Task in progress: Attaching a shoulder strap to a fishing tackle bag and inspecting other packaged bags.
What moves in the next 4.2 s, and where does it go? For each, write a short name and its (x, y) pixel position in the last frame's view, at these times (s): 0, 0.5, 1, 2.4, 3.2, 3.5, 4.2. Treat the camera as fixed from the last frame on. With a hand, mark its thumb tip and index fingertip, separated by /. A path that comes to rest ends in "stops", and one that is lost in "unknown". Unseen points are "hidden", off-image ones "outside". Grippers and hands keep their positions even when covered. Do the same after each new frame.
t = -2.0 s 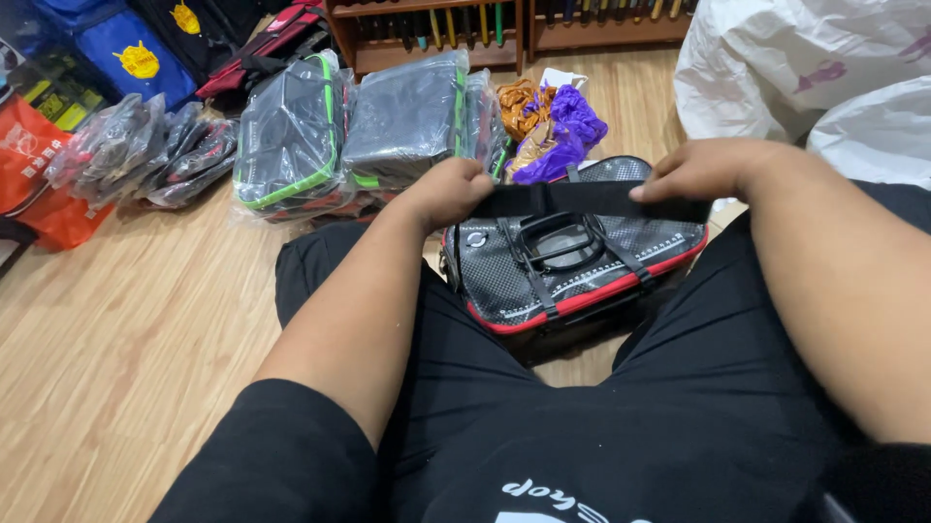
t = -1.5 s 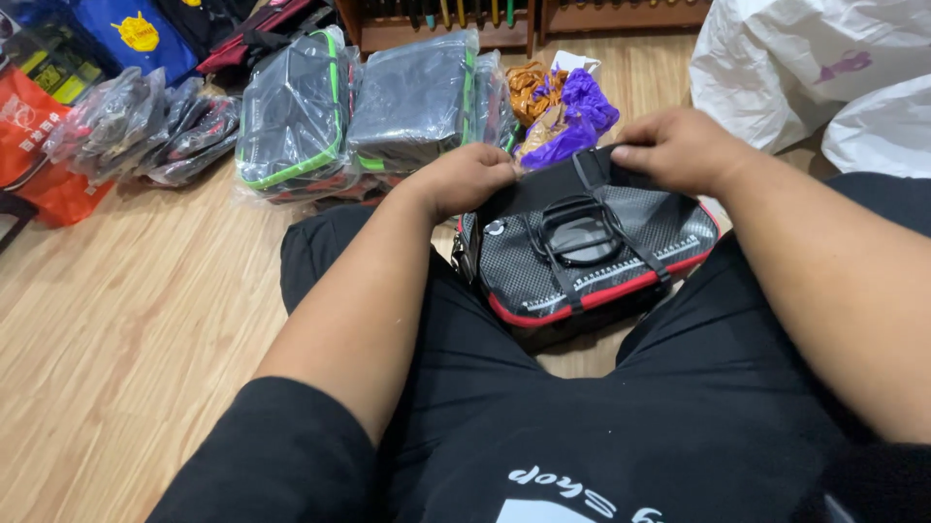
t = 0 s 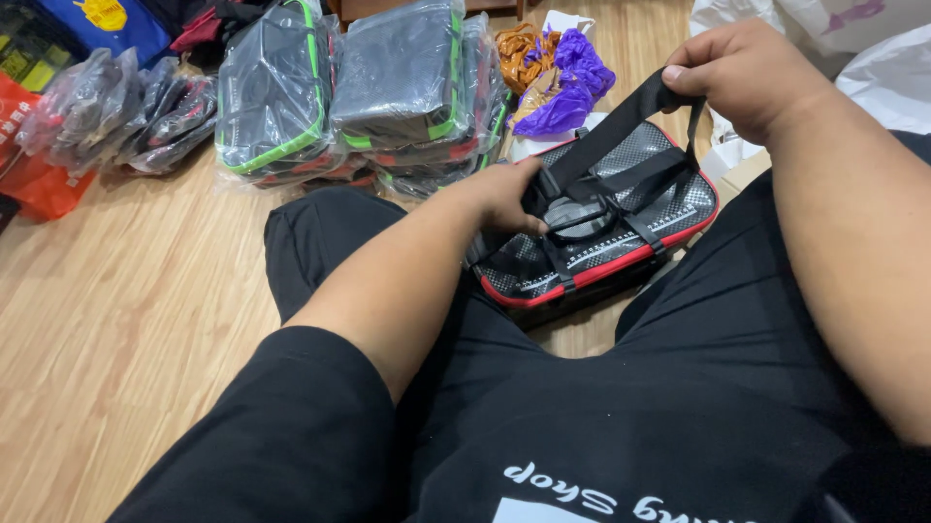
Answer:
black shoulder strap: (589, 150) (575, 163) (533, 160) (554, 103) (552, 146) (556, 149) (560, 135)
left hand: (530, 231)/(534, 169) (501, 190)/(491, 157) (521, 189)/(506, 149) (514, 142)/(533, 126) (506, 156)/(533, 143) (507, 161)/(545, 125) (522, 151)/(525, 136)
right hand: (671, 79)/(663, 81) (645, 113)/(648, 82) (534, 197)/(521, 137) (560, 138)/(554, 64) (592, 135)/(579, 131) (589, 134)/(556, 112) (580, 117)/(551, 111)

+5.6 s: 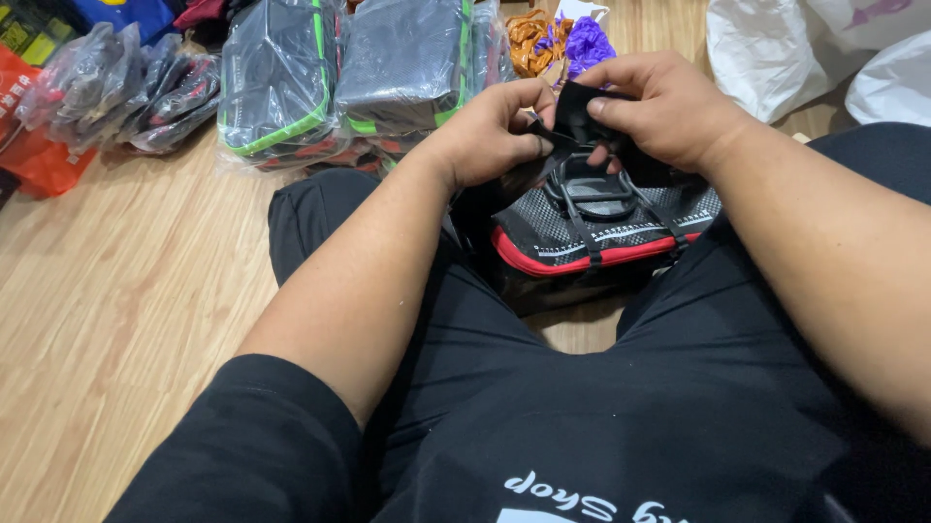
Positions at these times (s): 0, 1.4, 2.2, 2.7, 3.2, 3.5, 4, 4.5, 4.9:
black shoulder strap: (576, 119) (568, 151) (566, 154) (556, 149) (561, 150) stops
left hand: (533, 151)/(542, 131) (538, 160)/(547, 129) (540, 165)/(554, 131) (547, 169)/(555, 132) (536, 164)/(558, 128) (538, 170)/(557, 131) (540, 162)/(546, 134) (537, 150)/(549, 134) (537, 151)/(553, 135)
right hand: (598, 113)/(572, 93) (584, 138)/(580, 146) (584, 145)/(579, 158) (581, 162)/(581, 150) (585, 149)/(581, 156) (581, 152)/(583, 157) (585, 149)/(584, 153) (585, 142)/(583, 148) (587, 143)/(592, 153)

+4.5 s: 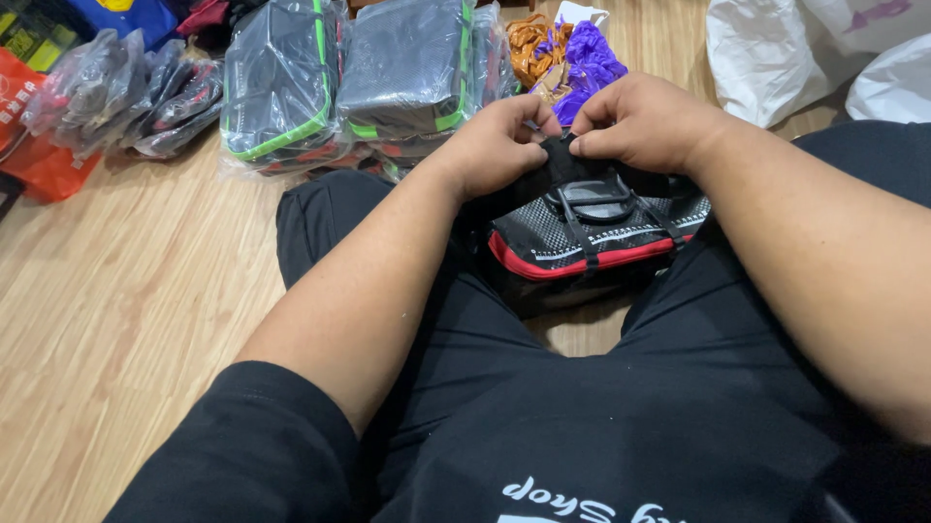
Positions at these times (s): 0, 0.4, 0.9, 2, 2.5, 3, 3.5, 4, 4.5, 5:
left hand: (537, 157)/(549, 141) (537, 158)/(553, 142) (542, 164)/(551, 150) (544, 167)/(546, 162) (546, 165)/(534, 173) (518, 162)/(506, 173) (500, 173)/(500, 185) (526, 145)/(531, 158) (514, 165)/(517, 170) (509, 173)/(517, 181)
right hand: (584, 148)/(583, 155) (586, 149)/(591, 159) (585, 167)/(586, 175) (577, 158)/(581, 166) (583, 185)/(546, 152) (610, 197)/(591, 147) (602, 184)/(586, 129) (562, 195)/(536, 113) (576, 181)/(567, 132) (581, 183)/(564, 135)

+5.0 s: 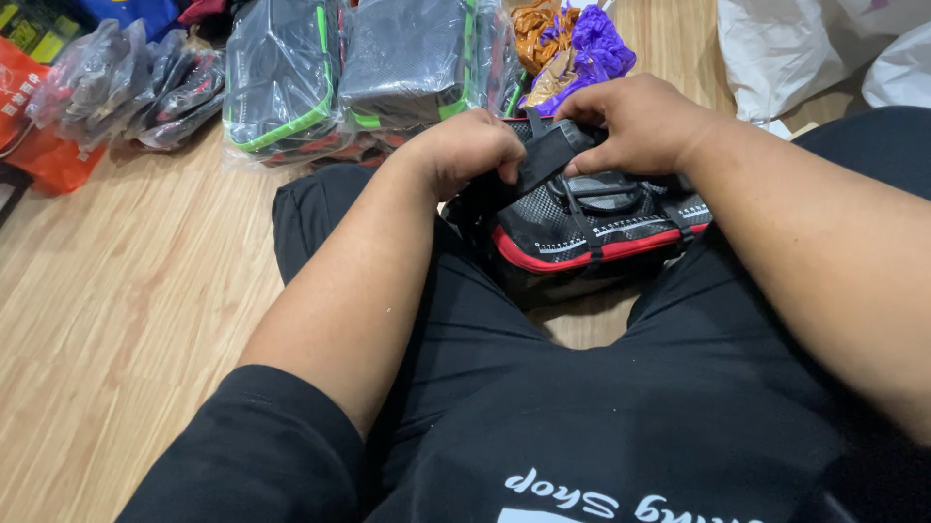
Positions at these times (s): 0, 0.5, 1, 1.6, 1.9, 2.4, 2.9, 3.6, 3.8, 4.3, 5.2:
left hand: (509, 164)/(517, 172) (516, 182)/(550, 180) (538, 172)/(531, 143) (527, 160)/(516, 159) (529, 165)/(516, 155) (529, 167)/(516, 162) (526, 168)/(509, 178) (530, 186)/(525, 189) (523, 164)/(531, 178) (536, 167)/(538, 152) (521, 157)/(526, 165)
right hand: (583, 173)/(565, 124) (586, 171)/(570, 148) (569, 153)/(564, 156) (568, 144)/(575, 136) (561, 139)/(576, 125) (560, 150)/(568, 138) (557, 149)/(569, 128) (568, 164)/(571, 146) (569, 152)/(576, 136) (574, 152)/(574, 137) (577, 155)/(575, 144)

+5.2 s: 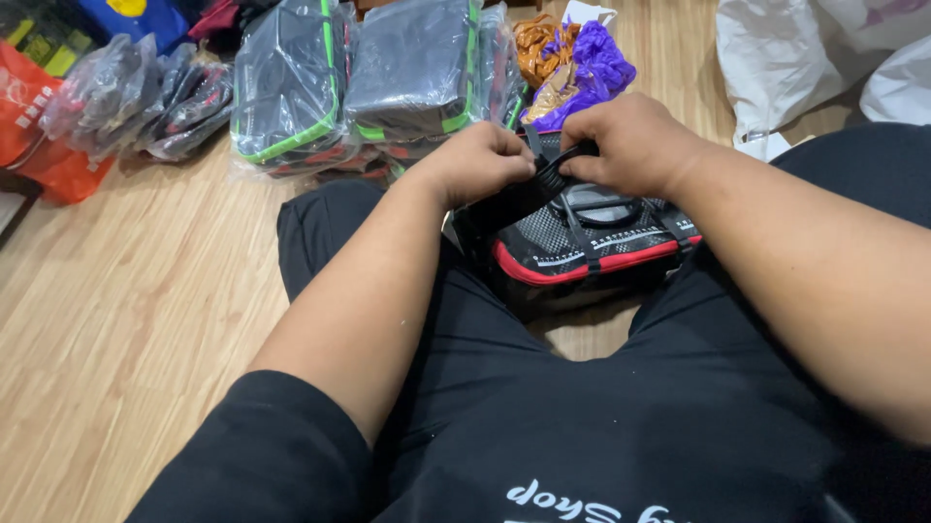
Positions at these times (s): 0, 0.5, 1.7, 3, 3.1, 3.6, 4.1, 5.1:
black shoulder strap: (545, 174) (543, 172) (548, 155) (562, 144) (562, 144) (561, 133) (585, 125) (565, 141)
left hand: (522, 170)/(526, 178) (510, 179)/(517, 170) (514, 176)/(524, 166) (487, 178)/(481, 190) (486, 180)/(478, 190) (479, 211)/(462, 197) (591, 170)/(573, 81) (539, 188)/(523, 146)
right hand: (577, 168)/(575, 158) (578, 162)/(574, 150) (587, 152)/(587, 125) (634, 144)/(602, 101) (633, 145)/(602, 101) (639, 126)/(614, 78) (606, 154)/(590, 73) (612, 119)/(614, 111)

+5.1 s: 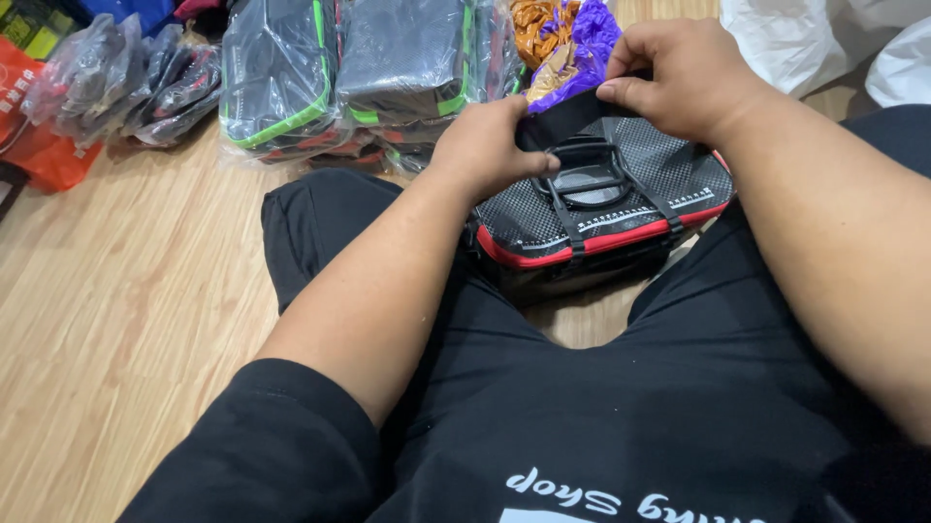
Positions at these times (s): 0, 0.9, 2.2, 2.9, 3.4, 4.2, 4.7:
black tackle bag with red trim: (596, 196) (596, 196) (545, 202) (544, 189) (436, 180) (237, 272) (250, 277)
black shoulder strap: (569, 118) (572, 95) (551, 145) (541, 198) (438, 186) (246, 276) (268, 281)
left hand: (542, 166)/(525, 123) (521, 111)/(522, 70) (477, 188)/(476, 147) (446, 182)/(431, 185) (343, 182)/(326, 176) (193, 353)/(170, 392) (202, 376)/(212, 395)
right hand: (618, 94)/(620, 85) (629, 119)/(630, 96) (617, 159)/(619, 114) (630, 181)/(648, 195) (523, 157)/(535, 168) (328, 227)/(324, 220) (369, 210)/(377, 202)

